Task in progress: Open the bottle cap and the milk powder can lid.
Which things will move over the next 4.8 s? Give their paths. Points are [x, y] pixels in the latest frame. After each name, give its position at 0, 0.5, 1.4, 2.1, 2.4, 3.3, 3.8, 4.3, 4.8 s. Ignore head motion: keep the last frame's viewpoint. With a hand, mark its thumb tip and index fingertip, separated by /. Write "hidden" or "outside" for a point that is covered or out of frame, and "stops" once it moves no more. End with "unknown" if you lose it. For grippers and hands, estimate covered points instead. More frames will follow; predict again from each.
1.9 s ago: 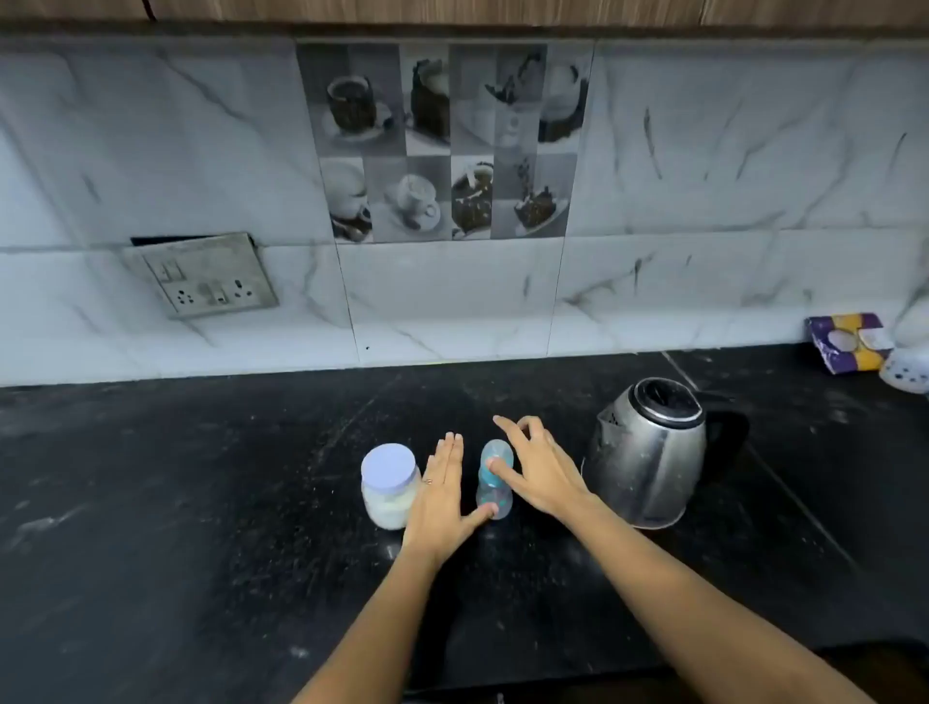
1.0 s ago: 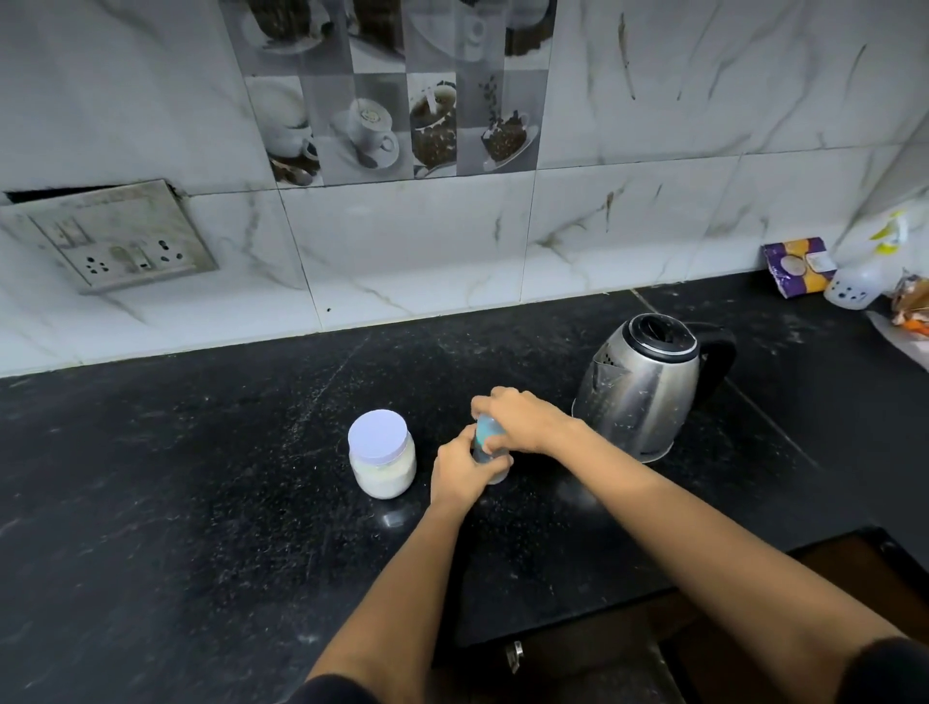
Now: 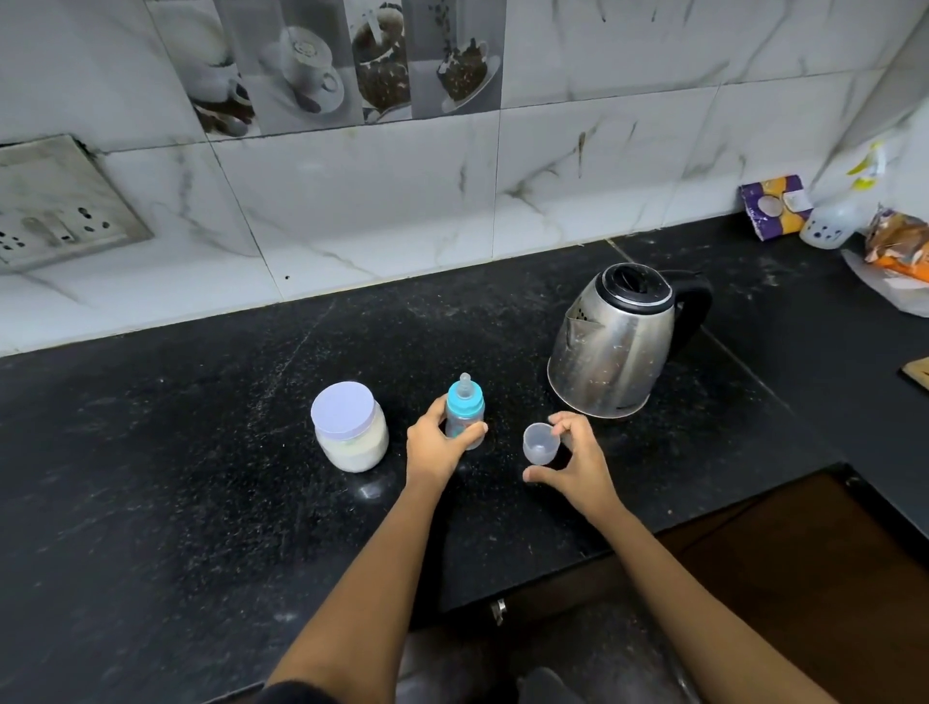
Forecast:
teal bottle ring with nipple: [464, 396] [463, 393] [472, 371] [545, 435] [536, 435] stops
lavender jar lid: [343, 408] [343, 408] [343, 408] [343, 408] [343, 408] [326, 411] [322, 415] [334, 412] [417, 375]
left hand: [485, 428]/[460, 398] [478, 432]/[464, 401] [481, 435]/[465, 396] [468, 468]/[420, 419] [415, 491]/[378, 456] [375, 449]/[331, 402] [373, 450]/[333, 404] [374, 452]/[336, 409] [373, 432]/[316, 388]
right hand: [522, 477]/[552, 437] [439, 409]/[465, 388] [470, 404]/[468, 359] [546, 470]/[526, 415] [513, 461]/[507, 405] [308, 437]/[345, 395] [342, 430]/[294, 414] [368, 411]/[313, 414] [434, 403]/[418, 360]

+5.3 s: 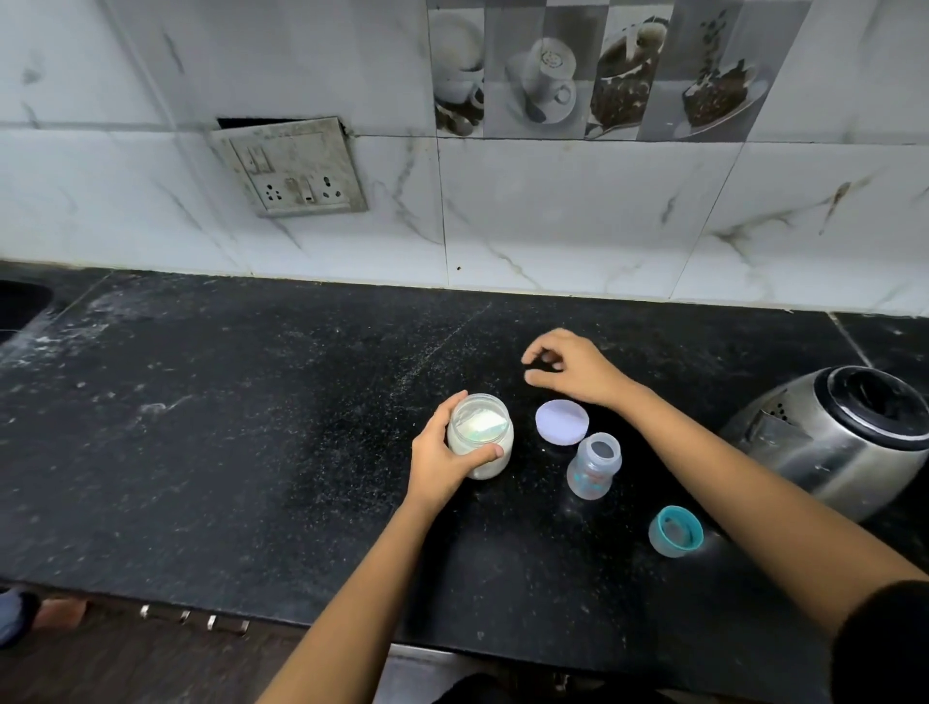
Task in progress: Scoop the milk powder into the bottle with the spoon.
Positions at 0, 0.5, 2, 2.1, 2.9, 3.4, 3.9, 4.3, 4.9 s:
mint green measuring scoop: [485, 431] [485, 431] [485, 431] [485, 429] [482, 428] [490, 421] [483, 428] [501, 419] [564, 390]
left hand: [503, 455]/[469, 398] [503, 450]/[467, 398] [505, 451]/[468, 398] [504, 451]/[467, 398] [504, 451]/[467, 398] [502, 453]/[466, 400] [508, 450]/[471, 403] [508, 450]/[467, 400] [579, 478]/[525, 412]
right hand: [530, 380]/[525, 364] [491, 406]/[487, 392] [489, 405]/[484, 398] [491, 407]/[483, 398] [475, 413]/[478, 417] [505, 401]/[508, 404] [470, 411]/[470, 418] [519, 398]/[518, 402] [590, 377]/[587, 376]

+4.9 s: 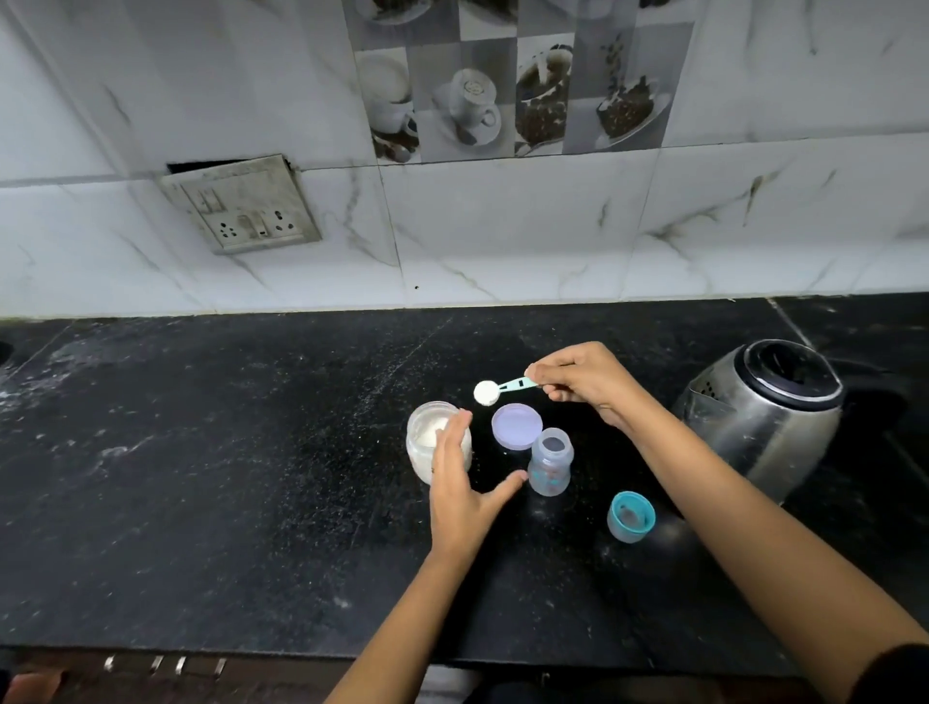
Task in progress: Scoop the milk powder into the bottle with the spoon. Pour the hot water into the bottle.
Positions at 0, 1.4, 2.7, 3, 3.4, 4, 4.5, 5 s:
clear baby bottle: [550, 463] [545, 453] [545, 457] [541, 470] [541, 470] [547, 459] [555, 451] [579, 444]
mint green measuring scoop: [501, 388] [555, 431] [548, 388] [453, 412] [450, 426] stops
steel electric kettle: [762, 417] [762, 417] [762, 417] [762, 417] [762, 417] [734, 423] [719, 424] [708, 419]
left hand: [526, 472]/[469, 413] [564, 470]/[547, 436] [551, 481]/[523, 440] [510, 505]/[479, 468] [497, 535]/[469, 492] [578, 492]/[520, 439] [585, 468]/[558, 439] [610, 463]/[587, 427]
right hand: [528, 374]/[527, 373] [569, 424]/[567, 428] [590, 386]/[583, 378] [487, 400]/[479, 396] [476, 412]/[484, 406] [875, 351]/[860, 357] [849, 340]/[879, 395] [820, 328]/[797, 358]

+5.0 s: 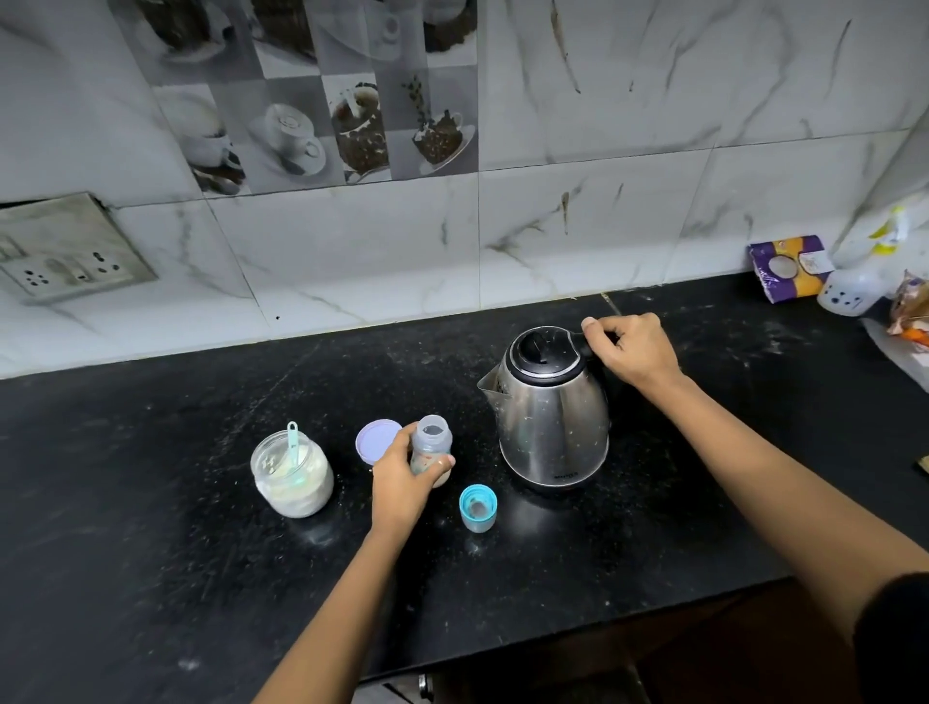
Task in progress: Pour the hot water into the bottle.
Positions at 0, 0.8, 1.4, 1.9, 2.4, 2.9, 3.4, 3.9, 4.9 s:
clear baby bottle: [431, 449] [419, 445] [412, 448] [409, 451] [401, 453] [399, 457] [398, 459] [396, 459] [409, 456]
steel electric kettle: [550, 406] [522, 408] [516, 409] [510, 410] [506, 412] [503, 414] [501, 414] [498, 416] [513, 411]
left hand: [451, 461]/[430, 431] [438, 460]/[417, 426] [430, 465]/[411, 431] [425, 470]/[405, 439] [418, 472]/[398, 437] [416, 475]/[393, 440] [414, 478]/[389, 442] [414, 479]/[389, 444] [426, 470]/[405, 441]
right hand: [590, 317]/[586, 344] [515, 319]/[545, 342] [497, 325]/[531, 347] [485, 326]/[521, 347] [473, 331]/[507, 343] [465, 334]/[502, 346] [467, 328]/[500, 344] [465, 331]/[495, 340] [503, 320]/[526, 340]

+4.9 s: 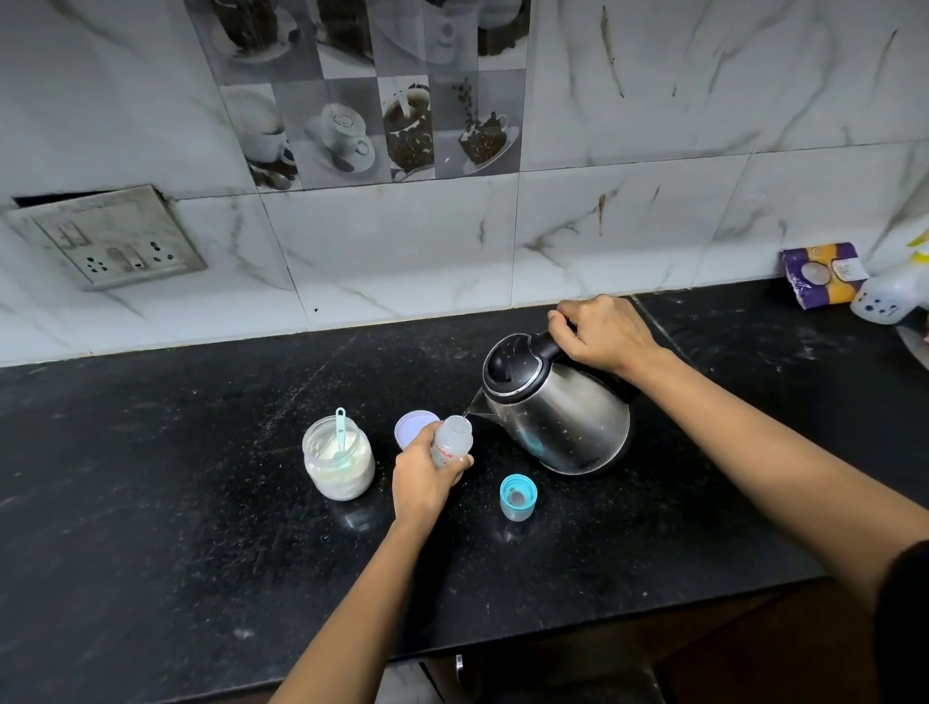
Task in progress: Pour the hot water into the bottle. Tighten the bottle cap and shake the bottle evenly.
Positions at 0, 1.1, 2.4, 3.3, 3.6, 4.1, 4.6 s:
clear baby bottle: [451, 444] [462, 449] [444, 461] [444, 461] [444, 465] stops
teal bottle ring with nipple: [518, 492] [518, 492] [517, 492] [455, 406] [443, 437] stops
steel electric kettle: [556, 404] [602, 408] stops
left hand: [471, 457]/[449, 429] [481, 457]/[456, 431] [522, 521]/[503, 496] [456, 490]/[418, 453] [463, 476]/[446, 444] stops
right hand: [557, 313]/[575, 334] [663, 330]/[655, 336] [508, 511]/[505, 480] [453, 423]/[449, 403] [447, 458]/[430, 425] [425, 462]/[451, 424] [429, 455]/[448, 429]

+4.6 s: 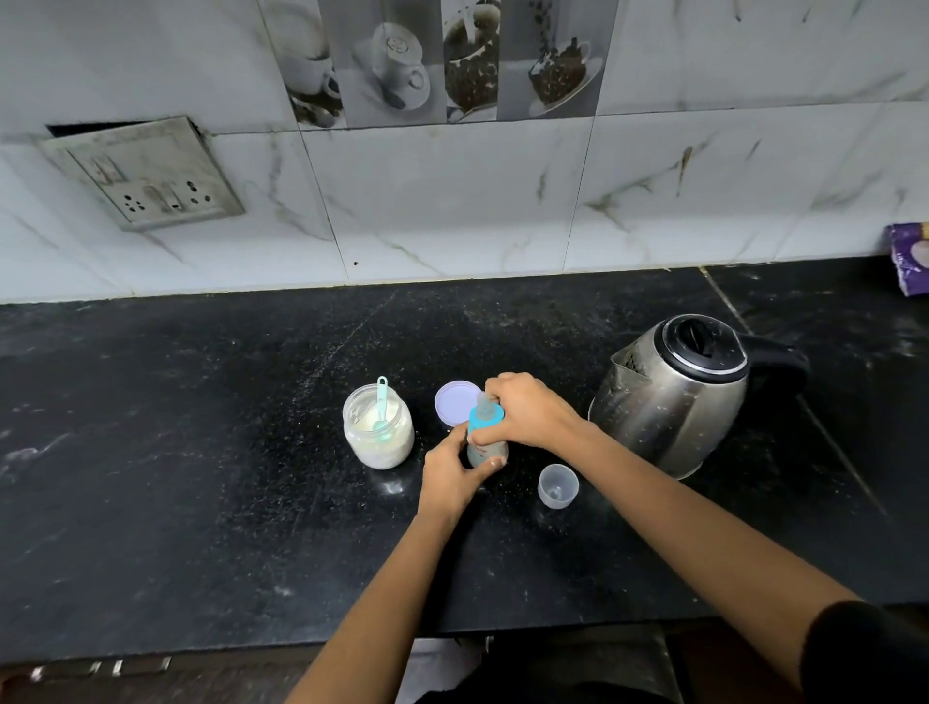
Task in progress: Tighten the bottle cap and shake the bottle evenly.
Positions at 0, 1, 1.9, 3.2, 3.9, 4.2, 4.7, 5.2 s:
clear plastic bottle cap: [557, 486] [557, 486] [557, 486] [557, 486] [557, 486] [557, 486] [557, 486] [543, 422]
right hand: [475, 436]/[497, 410] [480, 444]/[496, 417] [482, 447]/[489, 406] [474, 442]/[476, 409] [479, 448]/[474, 410] [476, 438]/[484, 402] [509, 477]/[570, 401] [536, 450]/[540, 404]

